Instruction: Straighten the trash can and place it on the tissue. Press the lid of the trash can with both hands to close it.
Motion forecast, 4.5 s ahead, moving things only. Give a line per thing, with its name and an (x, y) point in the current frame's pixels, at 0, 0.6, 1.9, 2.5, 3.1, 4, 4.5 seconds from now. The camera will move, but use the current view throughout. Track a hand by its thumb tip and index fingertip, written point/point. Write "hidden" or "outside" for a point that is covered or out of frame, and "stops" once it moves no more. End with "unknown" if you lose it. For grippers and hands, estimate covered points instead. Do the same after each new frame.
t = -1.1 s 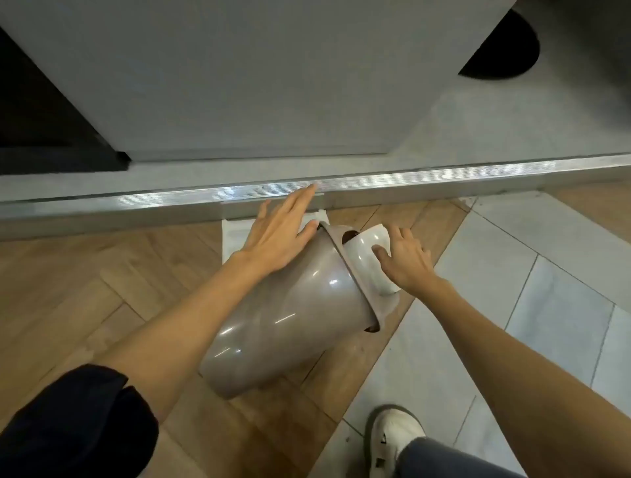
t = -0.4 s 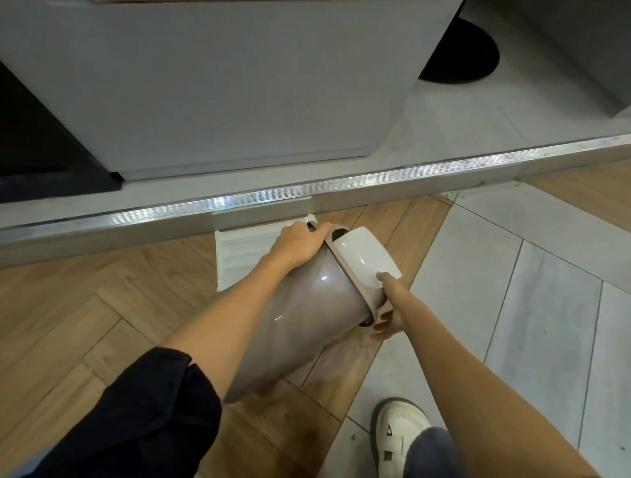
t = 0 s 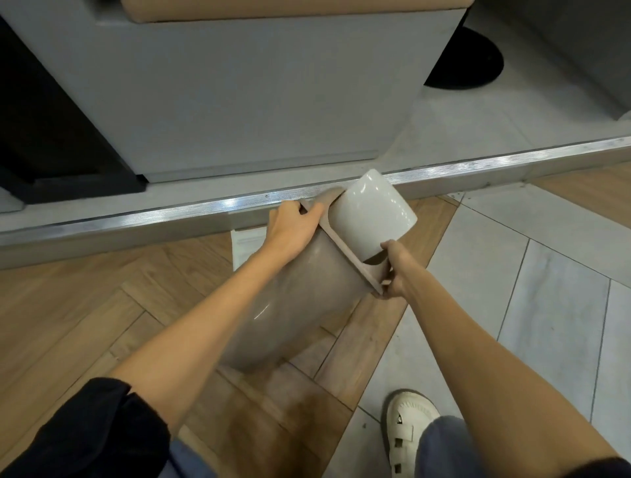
taupe trash can with white swing lid: (320, 268) (292, 263) (285, 269) (273, 230) (268, 209) (265, 203) (266, 193)
left hand: (318, 205)/(314, 224) (273, 272)/(244, 252) (253, 263)/(213, 254) (236, 211)/(218, 204) (230, 182)/(222, 176) (228, 173)/(218, 171) (233, 174)/(204, 177)
right hand: (380, 248)/(375, 257) (356, 192)/(348, 188) (354, 224)/(348, 218) (327, 176)/(330, 180) (315, 153)/(318, 161) (314, 149)/(321, 154) (313, 144)/(327, 146)

